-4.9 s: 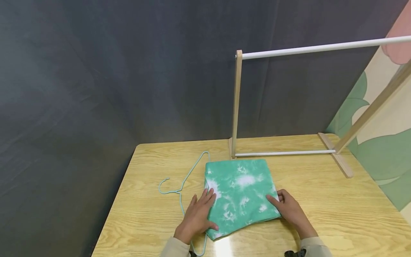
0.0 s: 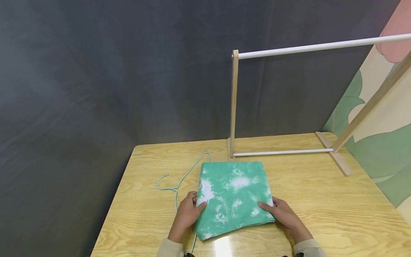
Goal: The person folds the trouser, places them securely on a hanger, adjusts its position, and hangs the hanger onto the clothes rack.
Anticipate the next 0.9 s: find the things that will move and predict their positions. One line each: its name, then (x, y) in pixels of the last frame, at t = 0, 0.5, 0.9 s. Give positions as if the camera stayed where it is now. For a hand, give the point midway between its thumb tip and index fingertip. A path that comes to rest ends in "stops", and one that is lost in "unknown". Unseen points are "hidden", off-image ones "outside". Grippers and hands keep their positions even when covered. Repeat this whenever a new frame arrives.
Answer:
left hand: (207, 197) (208, 174) (210, 178)

